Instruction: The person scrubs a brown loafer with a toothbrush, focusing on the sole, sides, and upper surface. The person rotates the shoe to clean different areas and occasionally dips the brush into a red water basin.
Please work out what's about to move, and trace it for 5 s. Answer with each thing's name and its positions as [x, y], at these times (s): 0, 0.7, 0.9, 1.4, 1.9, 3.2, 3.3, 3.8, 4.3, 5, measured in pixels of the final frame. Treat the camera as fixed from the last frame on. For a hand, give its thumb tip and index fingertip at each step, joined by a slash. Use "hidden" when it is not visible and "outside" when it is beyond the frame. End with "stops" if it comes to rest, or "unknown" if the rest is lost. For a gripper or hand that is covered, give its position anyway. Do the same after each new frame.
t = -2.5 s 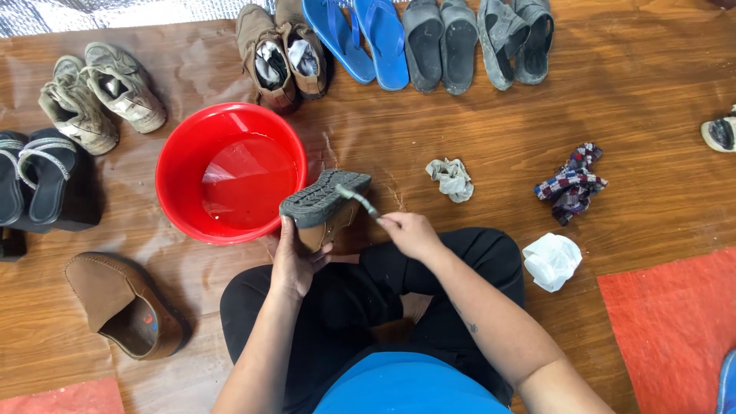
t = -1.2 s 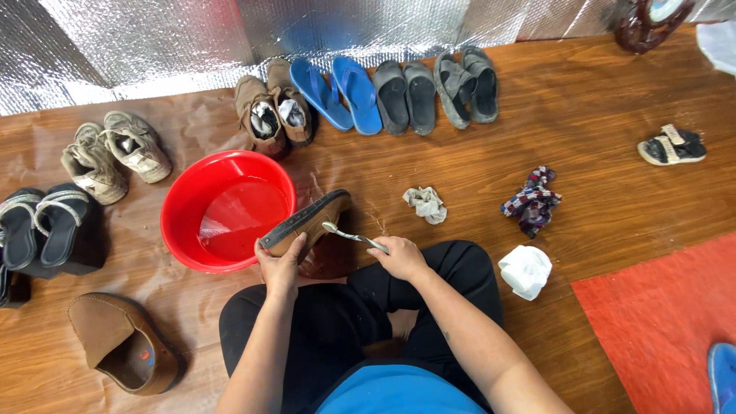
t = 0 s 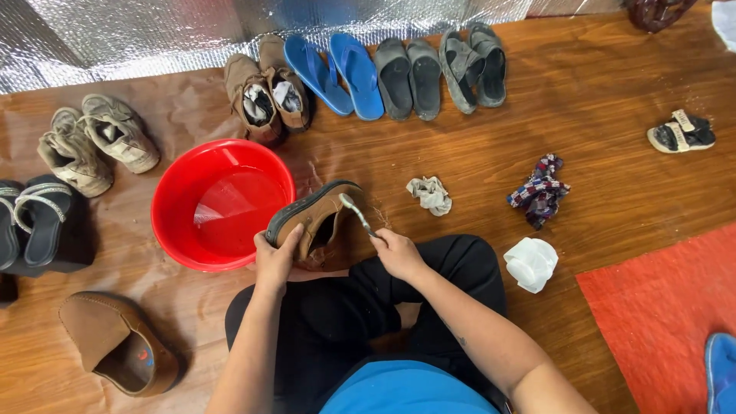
toothbrush: [362, 220] [375, 207] [343, 230] [344, 217] [355, 210] [351, 217] [384, 207] [366, 212] [375, 209] [367, 211]
left hand: [304, 224]/[276, 231] [317, 236]/[282, 232] [315, 235]/[280, 232] [315, 238]/[280, 234] [319, 241]/[283, 234] [318, 234]/[286, 226] [316, 235]/[285, 228] [316, 235]/[284, 231] [315, 240]/[283, 233] [306, 211]/[288, 230]
right hand: [374, 237]/[372, 236] [387, 224]/[387, 223] [361, 238]/[360, 242] [362, 230]/[361, 236] [371, 223]/[369, 227] [366, 234]/[367, 231] [392, 221]/[391, 223] [380, 225]/[380, 221] [385, 217]/[385, 219] [376, 230]/[374, 225]

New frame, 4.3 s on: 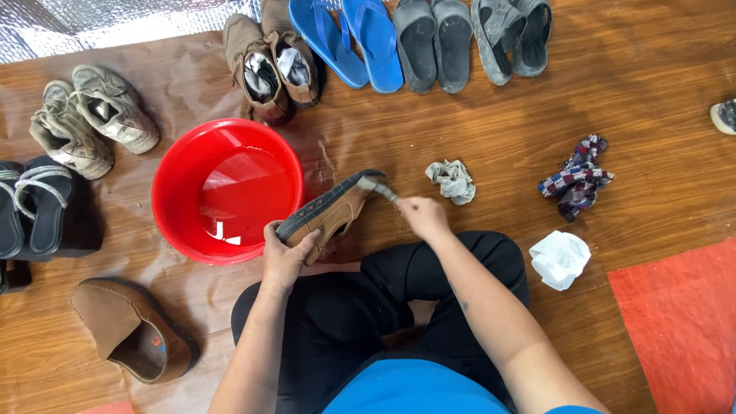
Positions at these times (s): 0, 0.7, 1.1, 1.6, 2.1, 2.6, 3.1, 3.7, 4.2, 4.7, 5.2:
brown loafer: [330, 214] [323, 207] [331, 207] [338, 209] [341, 209] [344, 209] [342, 210] [344, 209] [343, 211] [337, 208] [349, 219]
toothbrush: [388, 193] [380, 193] [386, 189] [379, 173] [397, 187] [377, 190] [386, 186] [378, 189] [370, 208] [402, 177] [393, 190]
left hand: [322, 232]/[288, 222] [312, 202]/[294, 218] [322, 226]/[275, 212] [335, 249]/[298, 220] [332, 256]/[307, 224] [333, 259]/[310, 226] [333, 259]/[309, 226] [332, 256]/[309, 226] [330, 258]/[305, 223] [318, 230]/[288, 225] [317, 226]/[291, 231]
right hand: [399, 203]/[398, 204] [388, 214]/[386, 207] [394, 206]/[394, 198] [398, 197]/[392, 180] [410, 208]/[403, 194] [392, 213]/[385, 198] [398, 209]/[393, 196] [392, 212]/[387, 197] [392, 228]/[384, 214] [411, 196]/[410, 195] [404, 200]/[403, 206]

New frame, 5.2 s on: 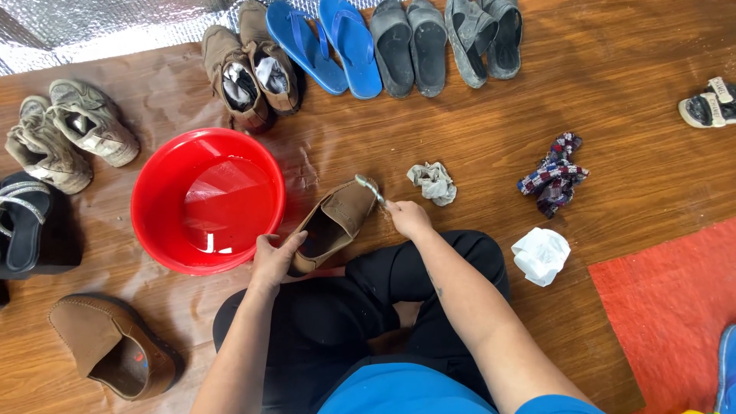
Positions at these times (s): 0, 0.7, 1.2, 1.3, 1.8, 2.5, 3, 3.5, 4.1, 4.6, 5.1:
brown loafer: [333, 223] [334, 223] [336, 221] [335, 222] [336, 223] [336, 217] [374, 196] [351, 197] [356, 195] [353, 200] [355, 202]
toothbrush: [376, 193] [383, 189] [363, 214] [376, 196] [358, 214] [358, 198] [417, 166] [400, 184] [376, 188] [376, 189] [390, 181]
left hand: [302, 231]/[277, 238] [303, 230]/[278, 238] [308, 233]/[281, 236] [305, 233]/[279, 237] [311, 234]/[284, 236] [307, 225]/[286, 229] [366, 219]/[360, 217] [343, 203]/[341, 204] [353, 209]/[347, 202] [346, 211]/[345, 193] [348, 214]/[346, 194]
right hand: [388, 202]/[388, 209] [390, 203]/[395, 211] [376, 225]/[380, 226] [387, 206]/[390, 208] [372, 225]/[374, 222] [370, 213]/[369, 212] [426, 187]/[427, 184] [414, 194]/[418, 200] [394, 209]/[388, 197] [398, 211]/[389, 193] [407, 205]/[403, 186]

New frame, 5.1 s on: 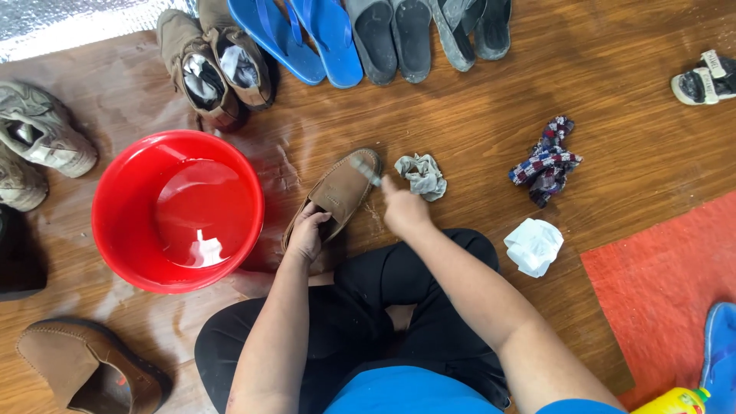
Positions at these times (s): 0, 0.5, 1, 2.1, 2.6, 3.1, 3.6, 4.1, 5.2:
toothbrush: [373, 176] [354, 190] [425, 145] [394, 163] [360, 210] [390, 172] [367, 195] [373, 181] [343, 198]
left hand: [330, 213]/[327, 191] [331, 211]/[326, 191] [323, 195]/[324, 192] [341, 234]/[331, 225] [339, 232]/[331, 228] [342, 230]/[332, 220] [343, 231]/[332, 223] [328, 205]/[318, 198] [317, 200]/[310, 192]
right hand: [392, 201]/[387, 180] [380, 216]/[370, 209] [412, 181]/[425, 160] [405, 182]/[404, 180] [377, 216]/[376, 215] [403, 183]/[406, 180] [380, 204]/[383, 209] [386, 196]/[385, 199] [364, 205]/[361, 204]

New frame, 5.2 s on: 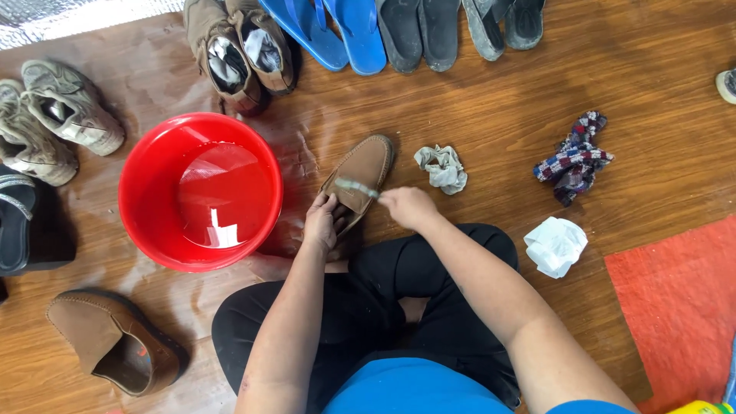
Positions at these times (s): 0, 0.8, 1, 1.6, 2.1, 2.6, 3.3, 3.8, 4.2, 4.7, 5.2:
toothbrush: [365, 190] [357, 178] [378, 162] [371, 164] [403, 147] [385, 154] [364, 170] [396, 154] [386, 145] [360, 172] [366, 165]
right hand: [385, 198]/[382, 197] [380, 197]/[362, 178] [397, 183]/[383, 163] [387, 180]/[377, 170] [413, 168]/[410, 149] [395, 186]/[389, 160] [379, 193]/[365, 170] [396, 186]/[396, 161] [386, 176]/[387, 153] [376, 199]/[364, 174] [381, 186]/[369, 166]

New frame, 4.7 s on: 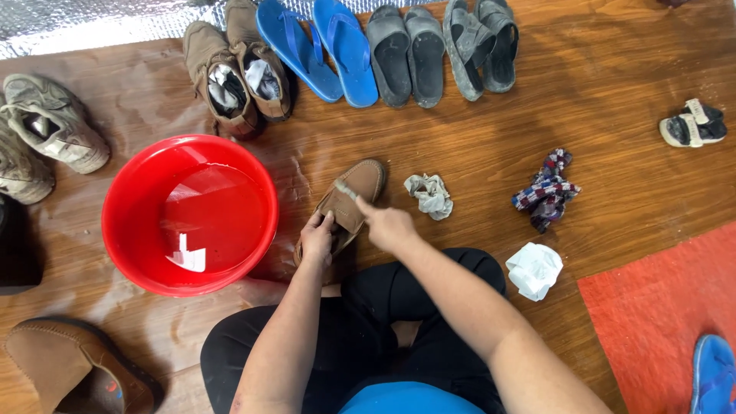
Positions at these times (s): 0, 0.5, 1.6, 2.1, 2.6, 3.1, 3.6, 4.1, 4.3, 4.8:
brown loafer: [343, 209] [344, 209] [343, 211] [345, 229] [341, 225] stops
toothbrush: [354, 195] [360, 188] [440, 166] [428, 175] [390, 201] [388, 202] [366, 223] [394, 203] [379, 224] [394, 198]
left hand: [334, 212]/[328, 206] [335, 209]/[330, 204] [348, 243]/[349, 237] [331, 236]/[329, 231] [332, 236]/[323, 230] [343, 243]/[332, 240] [340, 234]/[333, 215] [345, 239]/[338, 218] [345, 238]/[340, 216] [340, 234]/[334, 216]
right hand: [369, 221]/[358, 197] [374, 209]/[362, 189] [431, 192]/[434, 189] [417, 202]/[409, 211] [404, 224]/[396, 208] [396, 216]/[393, 214] [384, 241]/[371, 220] [406, 224]/[400, 202] [395, 248]/[383, 222] [405, 228]/[392, 197]

